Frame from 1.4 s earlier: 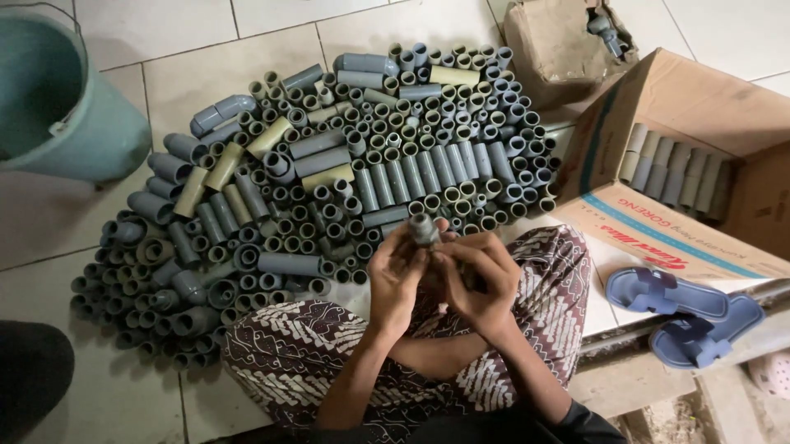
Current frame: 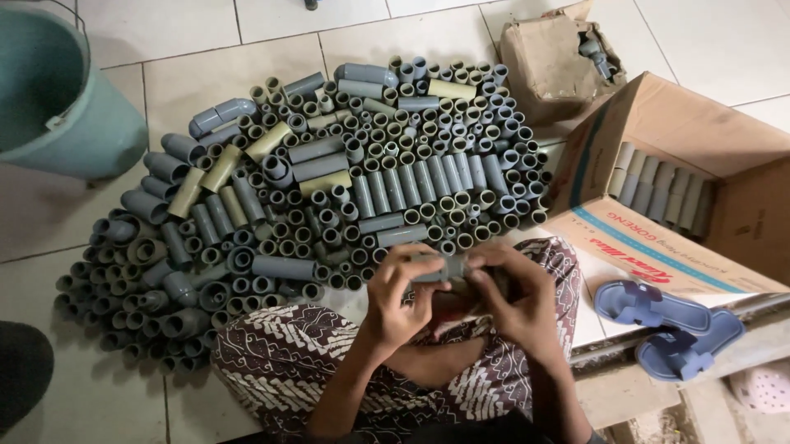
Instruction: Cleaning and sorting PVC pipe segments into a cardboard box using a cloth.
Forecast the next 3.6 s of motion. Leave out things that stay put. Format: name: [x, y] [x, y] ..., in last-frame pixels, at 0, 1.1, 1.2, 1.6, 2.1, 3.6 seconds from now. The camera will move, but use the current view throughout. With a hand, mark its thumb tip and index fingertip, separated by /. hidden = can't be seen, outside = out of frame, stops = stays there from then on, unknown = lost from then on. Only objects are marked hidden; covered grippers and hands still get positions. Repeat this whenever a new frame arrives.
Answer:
gray PVC reducer fitting: [438, 268] [426, 286] [426, 288] [437, 284] [431, 276] [465, 268]
dirty brown and red cloth: [467, 300] [459, 314] [460, 309] [467, 311] [439, 319] [445, 358]
left hand: [442, 277]/[438, 264] [436, 309]/[425, 271] [436, 307]/[432, 267] [440, 304]/[438, 260] [437, 300]/[423, 262] [467, 289]/[455, 238]
right hand: [465, 273]/[462, 267] [476, 289]/[479, 278] [485, 294]/[490, 284] [468, 292]/[473, 282] [451, 308]/[451, 280] [479, 305]/[467, 297]

